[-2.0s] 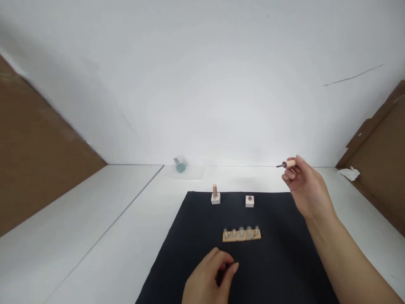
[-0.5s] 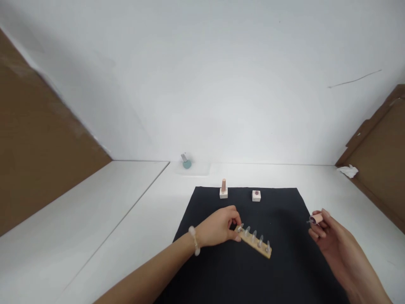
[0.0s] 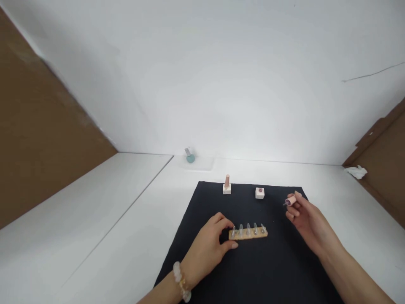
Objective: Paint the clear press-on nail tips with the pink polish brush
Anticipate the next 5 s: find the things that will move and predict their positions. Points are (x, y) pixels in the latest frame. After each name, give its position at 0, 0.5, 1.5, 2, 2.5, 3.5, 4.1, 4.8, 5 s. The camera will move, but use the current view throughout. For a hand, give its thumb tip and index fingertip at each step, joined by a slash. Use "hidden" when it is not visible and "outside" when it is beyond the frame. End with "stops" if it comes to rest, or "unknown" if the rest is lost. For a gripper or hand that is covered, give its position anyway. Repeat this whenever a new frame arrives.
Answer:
pink polish brush cap: (291, 201) (278, 203) (278, 205) (245, 219) (204, 236) (225, 228) (222, 228) stops
clear nail tip on holder: (263, 228) (263, 228) (263, 228) (263, 228) (263, 228) (266, 224) (259, 258) stops
right hand: (295, 193)/(289, 197) (283, 199)/(279, 200) (283, 203)/(280, 205) unknown

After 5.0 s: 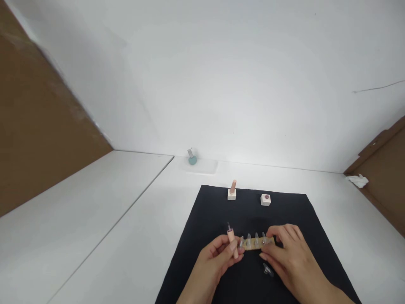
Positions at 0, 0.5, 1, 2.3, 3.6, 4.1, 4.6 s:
clear nail tip on holder: (257, 238) (256, 238) (261, 248) (280, 243) stops
clear nail tip on holder: (264, 237) (264, 237) (264, 237) (263, 236) (253, 275) stops
right hand: (267, 245)/(262, 250) (262, 242)/(255, 241) (269, 244)/(261, 246) (268, 238)/(263, 240) (265, 274)/(260, 278) (253, 243)/(248, 246) (249, 238)/(246, 244)

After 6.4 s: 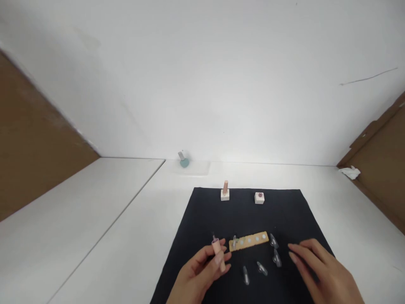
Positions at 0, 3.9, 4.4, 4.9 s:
pink polish brush cap: (218, 251) hidden hidden (306, 232)
clear nail tip on holder: (277, 258) hidden (228, 240) (231, 239)

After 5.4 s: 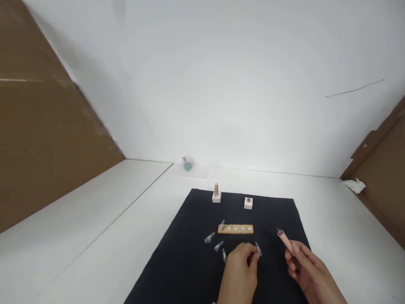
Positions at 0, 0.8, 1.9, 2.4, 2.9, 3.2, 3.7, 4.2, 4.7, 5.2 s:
pink polish brush cap: (285, 240) (247, 189) (235, 199) (236, 198) (240, 190) (236, 203) (242, 190) (241, 193) stops
clear nail tip on holder: (258, 249) (225, 206) (225, 207) (227, 211) (229, 215) (231, 217) (230, 215) (227, 210) (225, 208) (224, 207)
left hand: (258, 255)/(265, 259) (227, 208)/(227, 212) (227, 211)/(224, 218) unknown
right hand: (293, 242)/(285, 246) (256, 169)/(253, 184) (236, 188)/(236, 202) (237, 189)/(237, 200) (243, 185)/(242, 194) (237, 193)/(239, 204) (244, 184)/(246, 195) (242, 186)/(242, 197) (241, 187)/(244, 199) (240, 184)/(241, 193)

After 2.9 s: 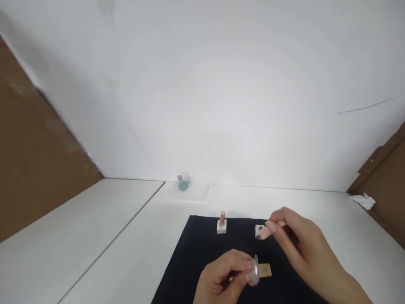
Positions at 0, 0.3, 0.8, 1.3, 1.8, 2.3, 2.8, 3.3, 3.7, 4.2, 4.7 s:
pink polish brush cap: (268, 231) (265, 250) (270, 231) (270, 235) (272, 241) (268, 237) (266, 249) (264, 253) (269, 238) (269, 242) (271, 249)
clear nail tip on holder: (256, 267) (257, 267) (258, 267) (254, 261) (252, 259) (247, 254) (249, 257) (252, 258) (253, 262) stops
left hand: (252, 268)/(255, 280) (252, 268)/(257, 277) (255, 266)/(258, 280) (257, 266)/(251, 270) (256, 263)/(251, 266) (252, 257)/(247, 262) (250, 259)/(248, 264) (250, 260)/(250, 265) (254, 264)/(251, 270) (252, 265)/(252, 270) (254, 267)/(255, 276)
right hand: (271, 225)/(270, 236) (264, 236)/(269, 251) (272, 223)/(275, 236) (271, 226)/(271, 240) (271, 229)/(273, 243) (270, 225)/(266, 232) (263, 229)/(267, 249) (260, 236)/(265, 256) (268, 226)/(268, 242) (268, 230)/(269, 246) (267, 234)/(270, 251)

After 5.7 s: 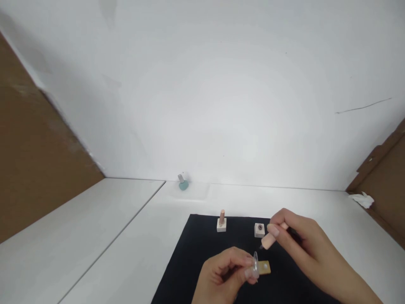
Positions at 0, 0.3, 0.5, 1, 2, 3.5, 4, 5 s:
pink polish brush cap: (270, 239) (267, 234) (271, 246) (267, 252) (265, 257) (266, 251) (270, 235) (383, 205)
clear nail tip on holder: (256, 263) (255, 265) (253, 263) (251, 260) (251, 261) (257, 266) (260, 271) (290, 296)
left hand: (256, 265)/(253, 270) (259, 270)/(254, 273) (258, 268)/(252, 271) (258, 263)/(253, 264) (258, 263)/(251, 266) (260, 268)/(257, 274) (261, 272)/(261, 280) (298, 303)/outside
right hand: (268, 225)/(270, 241) (267, 221)/(267, 237) (267, 227)/(271, 247) (264, 234)/(269, 251) (261, 238)/(266, 256) (263, 236)/(267, 254) (268, 223)/(269, 239) outside/(390, 204)

